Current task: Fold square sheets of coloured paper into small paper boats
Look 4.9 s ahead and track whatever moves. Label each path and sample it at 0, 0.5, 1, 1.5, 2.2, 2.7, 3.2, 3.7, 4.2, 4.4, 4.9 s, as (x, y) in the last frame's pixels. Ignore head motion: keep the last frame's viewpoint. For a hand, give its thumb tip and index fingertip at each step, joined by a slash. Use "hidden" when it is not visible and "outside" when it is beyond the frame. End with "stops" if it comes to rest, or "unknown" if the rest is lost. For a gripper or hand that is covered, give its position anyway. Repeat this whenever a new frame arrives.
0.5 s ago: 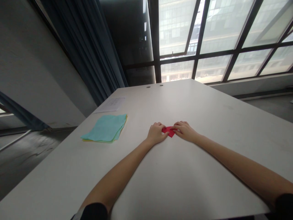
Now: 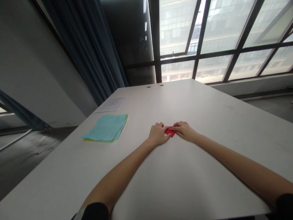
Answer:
red folded paper: (170, 131) (170, 131) (170, 130) (169, 125) (169, 122) (169, 123) (169, 125) (172, 126) (171, 125) (171, 127) (173, 129)
left hand: (172, 134)/(170, 128) (173, 134)/(162, 132) (172, 134)/(163, 128) (164, 125)/(160, 117) (170, 123)/(168, 125) (170, 124)/(169, 125) (171, 125)/(168, 124) (175, 129)/(169, 124) (170, 127)/(168, 123) (167, 128)/(167, 121) (168, 129)/(171, 120)
right hand: (175, 131)/(169, 130) (175, 131)/(170, 130) (175, 130)/(173, 125) (176, 126)/(177, 126) (172, 130)/(173, 129) (172, 129)/(170, 126) (172, 129)/(170, 124) (173, 131)/(169, 124) (172, 130)/(168, 122) (174, 129)/(169, 123) (176, 128)/(172, 124)

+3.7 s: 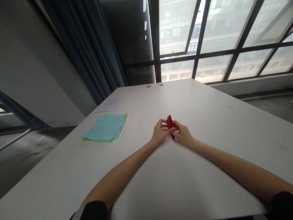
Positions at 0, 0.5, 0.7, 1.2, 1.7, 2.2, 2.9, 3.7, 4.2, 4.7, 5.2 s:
left hand: (174, 129)/(168, 124) (169, 126)/(167, 122) (166, 127)/(166, 121) (167, 129)/(170, 120) (165, 130)/(170, 118) (166, 129)/(169, 118) (165, 130)/(168, 118) (167, 130)/(171, 120) (164, 129)/(159, 116) (164, 129)/(169, 122) (162, 125)/(166, 121)
right hand: (172, 131)/(168, 123) (171, 129)/(167, 122) (173, 129)/(168, 122) (175, 128)/(170, 123) (175, 127)/(171, 121) (175, 128)/(170, 120) (176, 128)/(171, 118) (176, 125)/(174, 118) (175, 126)/(171, 120) (175, 126)/(173, 121) (174, 123)/(171, 120)

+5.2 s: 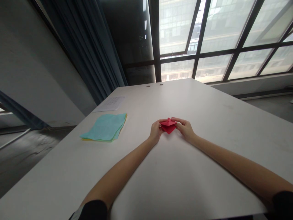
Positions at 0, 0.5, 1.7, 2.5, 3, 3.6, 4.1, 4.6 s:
red folded paper: (168, 126) (169, 126) (175, 124) (170, 128) stops
left hand: (162, 125)/(166, 121) (169, 127)/(164, 117) (171, 130)/(167, 121) (165, 127)/(168, 125) (168, 131)/(172, 128) (170, 134)/(168, 124) (170, 137)/(169, 127) (164, 130)/(166, 127)
right hand: (174, 123)/(172, 120) (174, 123)/(172, 119) (179, 117)/(180, 115) (174, 125)/(172, 121) (174, 129)/(169, 127) (174, 128)/(170, 129) (174, 133)/(169, 129) (174, 129)/(170, 128)

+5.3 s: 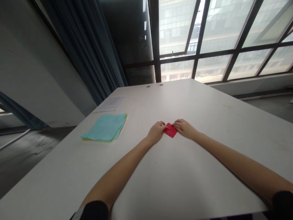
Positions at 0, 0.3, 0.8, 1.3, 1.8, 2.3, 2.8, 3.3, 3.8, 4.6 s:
red folded paper: (171, 130) (171, 130) (171, 130) (170, 130) (171, 129) (171, 125) (171, 123) (170, 128) (170, 131) (171, 131)
left hand: (165, 129)/(168, 129) (167, 132)/(172, 131) (165, 131)/(166, 134) (163, 132)/(166, 130) (165, 135)/(168, 127) (165, 125)/(166, 125) (165, 124)/(165, 123) (165, 129)/(165, 129) (166, 130)/(169, 130) (170, 135)/(170, 135)
right hand: (176, 127)/(172, 127) (177, 128)/(171, 128) (178, 128)/(175, 132) (179, 127)/(176, 131) (179, 127)/(176, 131) (179, 123)/(174, 121) (175, 124)/(173, 122) (175, 128)/(172, 125) (176, 128)/(173, 129) (174, 132)/(173, 133)

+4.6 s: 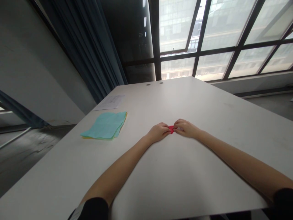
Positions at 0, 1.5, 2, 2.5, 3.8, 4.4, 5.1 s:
red folded paper: (171, 129) (171, 128) (172, 122) (171, 124) (172, 123) stops
left hand: (171, 133)/(171, 133) (172, 133)/(167, 130) (170, 123)/(170, 124) (171, 124)/(168, 125) (172, 127)/(169, 123) (172, 127)/(166, 120) (173, 128)/(172, 127)
right hand: (175, 130)/(174, 131) (175, 128)/(173, 126) (175, 126)/(173, 124) (173, 127)/(172, 123) (175, 123)/(173, 120) (175, 122)/(174, 117) (177, 118)/(175, 119)

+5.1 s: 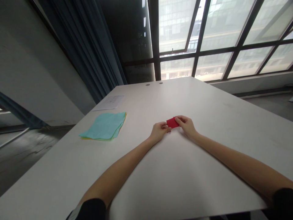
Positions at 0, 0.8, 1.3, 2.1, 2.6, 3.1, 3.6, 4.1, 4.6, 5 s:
red folded paper: (173, 123) (170, 128) (170, 130) (170, 130) (170, 126) (170, 121) (171, 121) (168, 124) (169, 125) (172, 126)
left hand: (172, 129)/(171, 127) (168, 124)/(169, 125) (167, 125)/(167, 125) (168, 126)/(168, 126) (167, 123)/(164, 121) (165, 120)/(166, 119) (167, 123)/(166, 119) (170, 125)/(168, 121) (169, 125)/(168, 122) (171, 128)/(169, 124)
right hand: (176, 119)/(174, 119) (172, 124)/(171, 124) (174, 125)/(171, 125) (173, 126)/(171, 126) (172, 123)/(173, 123) (173, 118)/(176, 120) (172, 121)/(175, 122) (170, 123)/(172, 124) (173, 119)/(171, 119) (173, 119)/(174, 122)

